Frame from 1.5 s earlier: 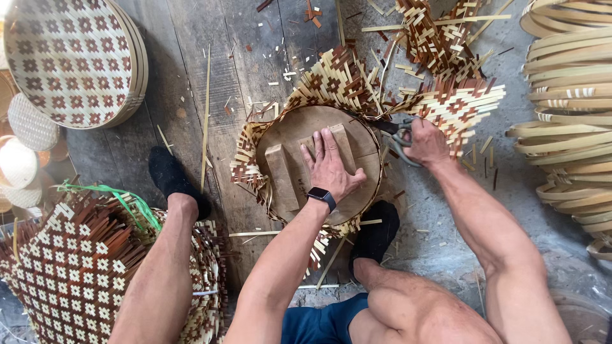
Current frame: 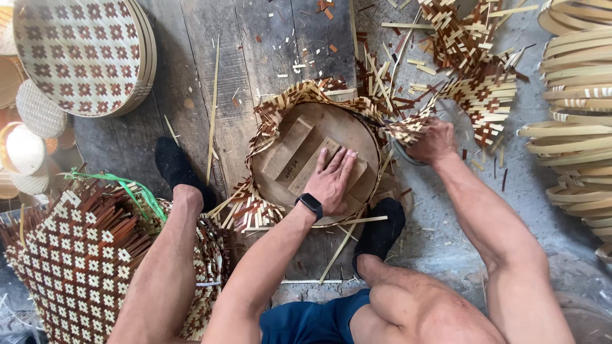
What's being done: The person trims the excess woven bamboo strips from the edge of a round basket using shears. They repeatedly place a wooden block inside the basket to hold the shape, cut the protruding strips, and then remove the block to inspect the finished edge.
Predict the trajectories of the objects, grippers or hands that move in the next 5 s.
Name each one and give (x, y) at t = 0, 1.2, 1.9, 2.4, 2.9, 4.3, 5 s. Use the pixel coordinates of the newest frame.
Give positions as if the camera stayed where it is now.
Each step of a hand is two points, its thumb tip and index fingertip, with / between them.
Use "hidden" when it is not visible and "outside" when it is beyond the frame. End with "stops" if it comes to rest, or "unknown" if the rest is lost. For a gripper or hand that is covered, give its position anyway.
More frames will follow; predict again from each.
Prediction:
metal shears: (400, 140) (392, 125) (378, 128) (384, 127) (386, 134) (382, 125) (386, 131)
ragged strip of woven bamboo: (473, 103) (444, 164) (437, 168) (457, 175) (461, 180) (447, 149) (443, 125)
left hand: (341, 203)/(351, 152) (329, 209)/(320, 161) (315, 194)/(324, 161) (335, 143)/(284, 136) (354, 142)/(295, 134) (356, 172)/(310, 134) (355, 185)/(325, 138)
right hand: (407, 127)/(410, 124) (392, 127)/(411, 118) (388, 120)/(398, 110) (402, 132)/(406, 117) (413, 141)/(415, 147) (400, 127)/(409, 125) (397, 131)/(401, 138)

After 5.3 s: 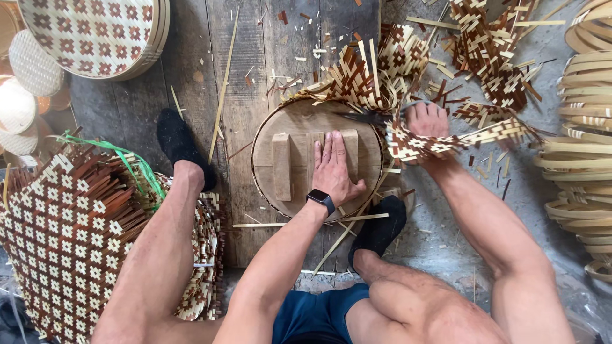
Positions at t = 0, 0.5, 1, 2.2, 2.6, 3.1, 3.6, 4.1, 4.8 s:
metal shears: (384, 118) (393, 128) (399, 126) (398, 113) (437, 119) (487, 127) (439, 118) (450, 123) (450, 123)
round wooden mold block: (318, 161) (319, 157) (319, 154) (314, 150) (324, 139) stops
round woven bamboo basket: (318, 161) (318, 158) (318, 154) (314, 152) (316, 149) (316, 149) (316, 149) (321, 144) (319, 139)
ragged strip of woven bamboo: (454, 141) (457, 131) (456, 127) (458, 100) (531, 48) (526, 36) stops
left hand: (361, 182)/(335, 132) (354, 190)/(345, 139) (345, 196)/(349, 148) (329, 194)/(349, 165) (331, 193)/(353, 165) (331, 202)/(351, 166) (344, 140)/(347, 125) (350, 102)/(343, 93) (290, 90)/(286, 86)
right hand: (403, 121)/(413, 111) (406, 127)/(424, 133) (411, 130)/(419, 125) (414, 111)/(421, 113) (515, 39)/(532, 29) (459, 133)/(474, 132) (429, 142)/(453, 132) (372, 146)/(378, 145) (378, 161)/(383, 159)

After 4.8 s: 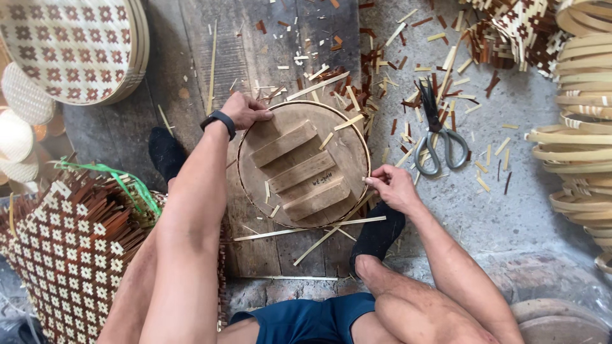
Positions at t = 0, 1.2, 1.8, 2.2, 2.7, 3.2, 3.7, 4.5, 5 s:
round wooden mold block: (303, 164) (303, 164) (303, 164) (303, 164) (306, 169) (308, 168) (311, 165) (289, 163) (365, 159)
round woven bamboo basket: (303, 164) (313, 144) (314, 147) (314, 148) (315, 152) (317, 149) (316, 153) (250, 158) (265, 124)
left hand: (274, 113)/(270, 109) (275, 188)/(276, 193) (293, 203)/(295, 208) (293, 205)/(295, 211) (301, 242)/(299, 238) (315, 219)/(316, 222) (291, 226)/(290, 233) (282, 256)/(268, 217) (212, 181)/(213, 151)
right hand: (367, 180)/(372, 177) (374, 175)/(380, 165) (376, 179)/(381, 177) (372, 180)/(381, 174) (339, 207)/(324, 181) (340, 205)/(324, 182) (342, 204)/(324, 182) (277, 213)/(291, 181) (364, 189)/(361, 179)

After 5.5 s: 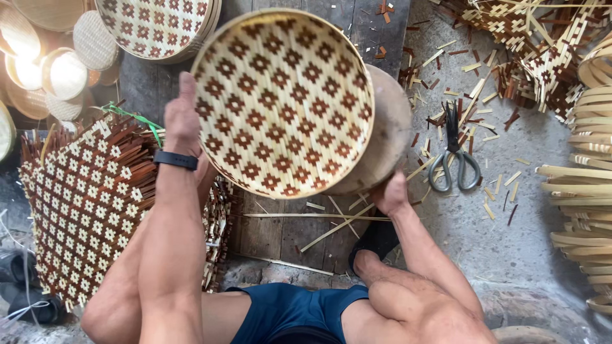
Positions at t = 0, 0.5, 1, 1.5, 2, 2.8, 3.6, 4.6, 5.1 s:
round wooden mold block: (375, 129) (329, 116) stops
round woven bamboo basket: (282, 103) (339, 145) (342, 140) (353, 137) (352, 136) (349, 131) outside outside (116, 10)
left hand: (183, 77)/(208, 98) (273, 97)/(277, 112) (367, 219)/(372, 192) (333, 219)/(350, 200) (328, 215)/(346, 200) (337, 214)/(350, 195) (173, 60)/(178, 46) (172, 51)/(171, 37) (128, 179)/(113, 166)
right hand: (401, 160)/(364, 151) (425, 153)/(402, 153) (409, 170)/(405, 167) (425, 143)/(415, 141) (422, 153)/(412, 152) (416, 164)/(406, 160) (405, 173)/(402, 170) (393, 170)/(393, 167) (378, 150)/(364, 160)

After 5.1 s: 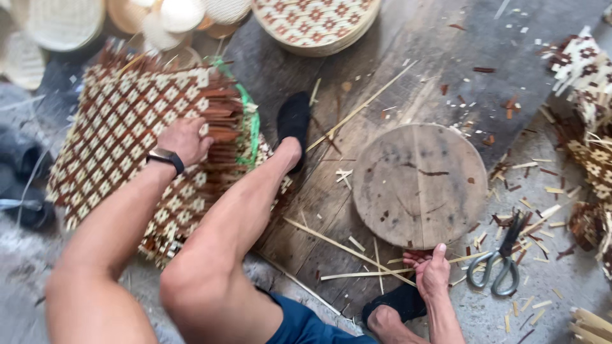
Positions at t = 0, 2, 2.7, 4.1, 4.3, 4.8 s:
square brown and cream woven mat: (134, 153) (593, 206) (414, 174) (426, 169) stops
right hand: (443, 243)/(418, 242) (581, 301)/(593, 282) (465, 223)/(465, 215) (469, 221)/(477, 227) (477, 222)/(484, 219) (495, 230)/(518, 232)

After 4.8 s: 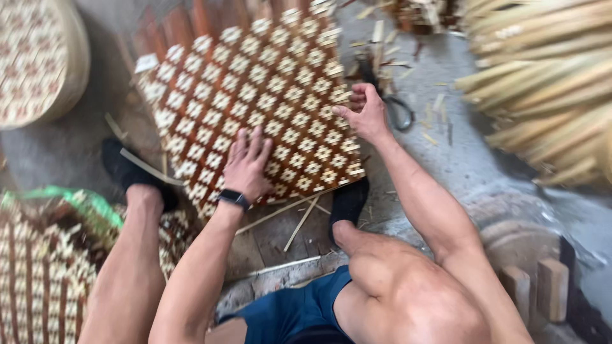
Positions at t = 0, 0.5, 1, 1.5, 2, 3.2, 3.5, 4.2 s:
thin bamboo hoop: hidden hidden hidden outside (518, 40) (358, 236) (357, 241) (348, 193)
left hand: (270, 189)/(270, 139) (276, 186)/(272, 133) (276, 184)/(272, 131) (277, 180)/(273, 128) (267, 107)/(255, 65) (233, 161)/(283, 191) (224, 161)/(282, 195) (232, 138)/(252, 168)

